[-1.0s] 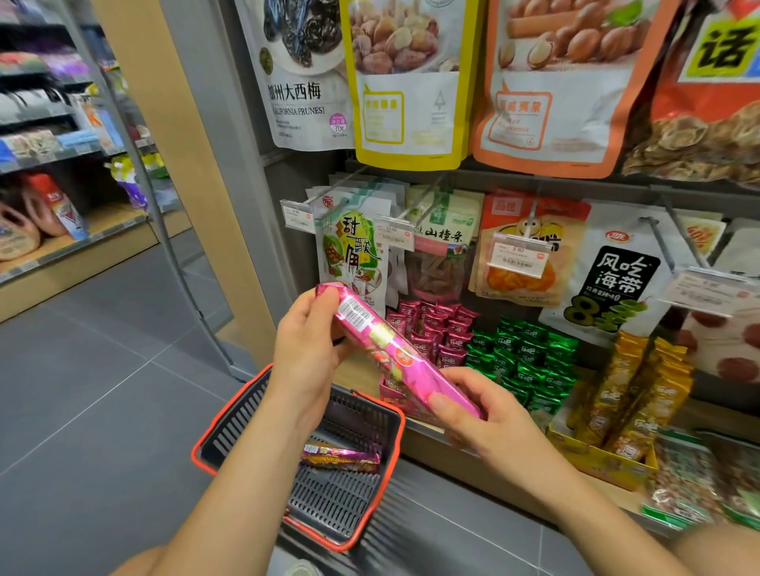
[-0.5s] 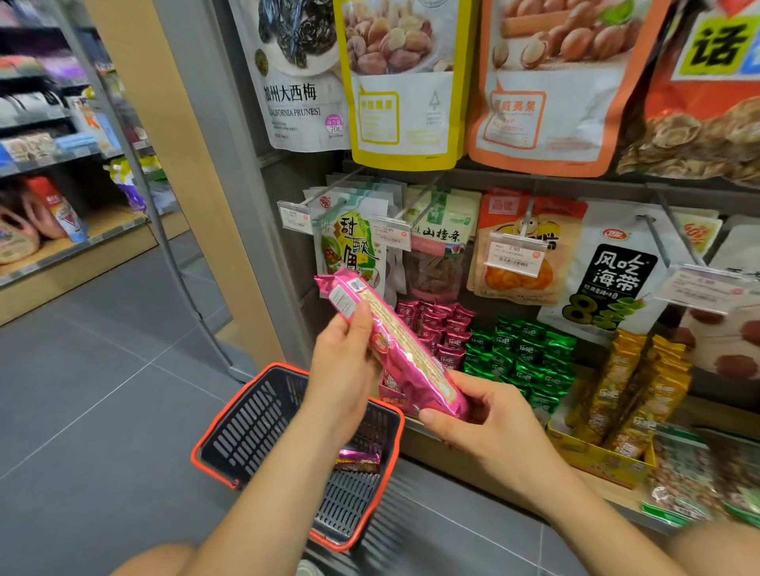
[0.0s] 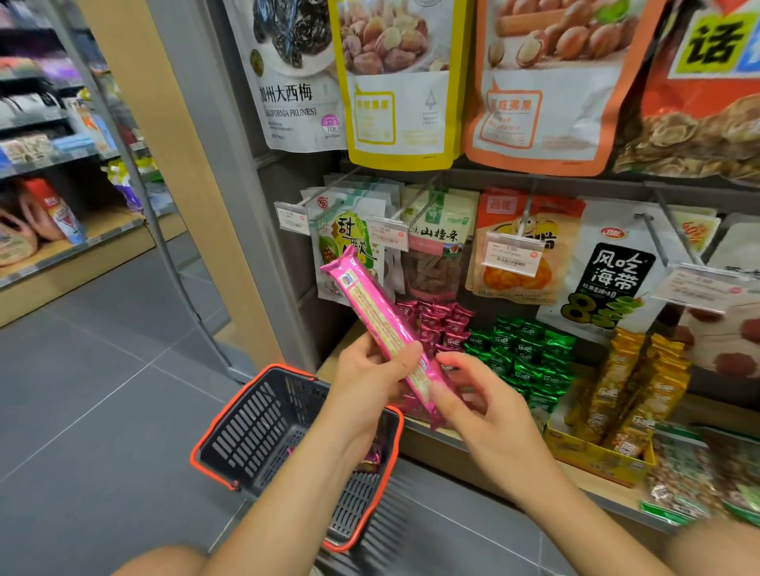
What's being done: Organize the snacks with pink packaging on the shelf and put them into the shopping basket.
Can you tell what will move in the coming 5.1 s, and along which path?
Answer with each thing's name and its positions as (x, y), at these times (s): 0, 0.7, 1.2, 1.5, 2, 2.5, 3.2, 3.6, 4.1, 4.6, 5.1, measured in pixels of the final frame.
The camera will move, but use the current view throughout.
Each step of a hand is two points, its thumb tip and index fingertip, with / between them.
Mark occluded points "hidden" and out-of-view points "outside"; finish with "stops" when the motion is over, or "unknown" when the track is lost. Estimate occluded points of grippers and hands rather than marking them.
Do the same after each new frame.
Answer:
long pink snack packet: (387, 335) (381, 340) (373, 342) (430, 390) (484, 368) (465, 376) (441, 372) (442, 373) (449, 382) (459, 356) (444, 283)
left hand: (421, 350)/(413, 335) (415, 339)/(408, 337) (388, 330)/(387, 327) (434, 401)/(452, 362) (438, 425)/(436, 364) (393, 414)/(399, 371) (440, 410)/(437, 375) (446, 412)/(441, 377) (434, 407)/(433, 372) (445, 364)/(442, 342) (411, 322)/(425, 298)
right hand: (424, 391)/(423, 360) (431, 400)/(423, 391) (425, 401)/(422, 403) (453, 362)/(465, 337) (524, 328)/(550, 320) (513, 336)/(535, 343) (454, 377)/(462, 329) (487, 343)/(475, 338) (480, 342)/(478, 349) (458, 341)/(473, 313) (457, 298)/(458, 259)

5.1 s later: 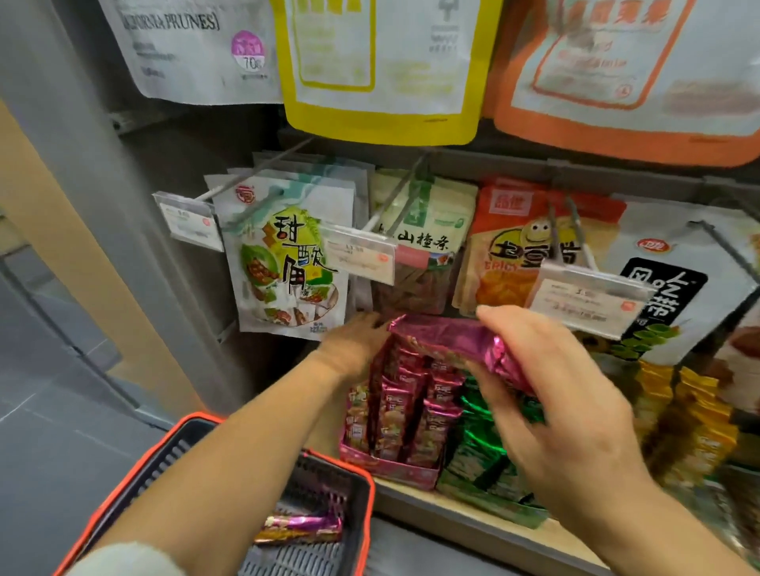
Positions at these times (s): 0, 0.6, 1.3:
long pink snack packet: (457, 342) (405, 304) (384, 336)
left hand: (383, 357)/(400, 322) (378, 391)/(402, 323) (339, 409)/(377, 351)
right hand: (479, 368)/(483, 303) (419, 291)/(416, 258) (380, 331)/(376, 309)

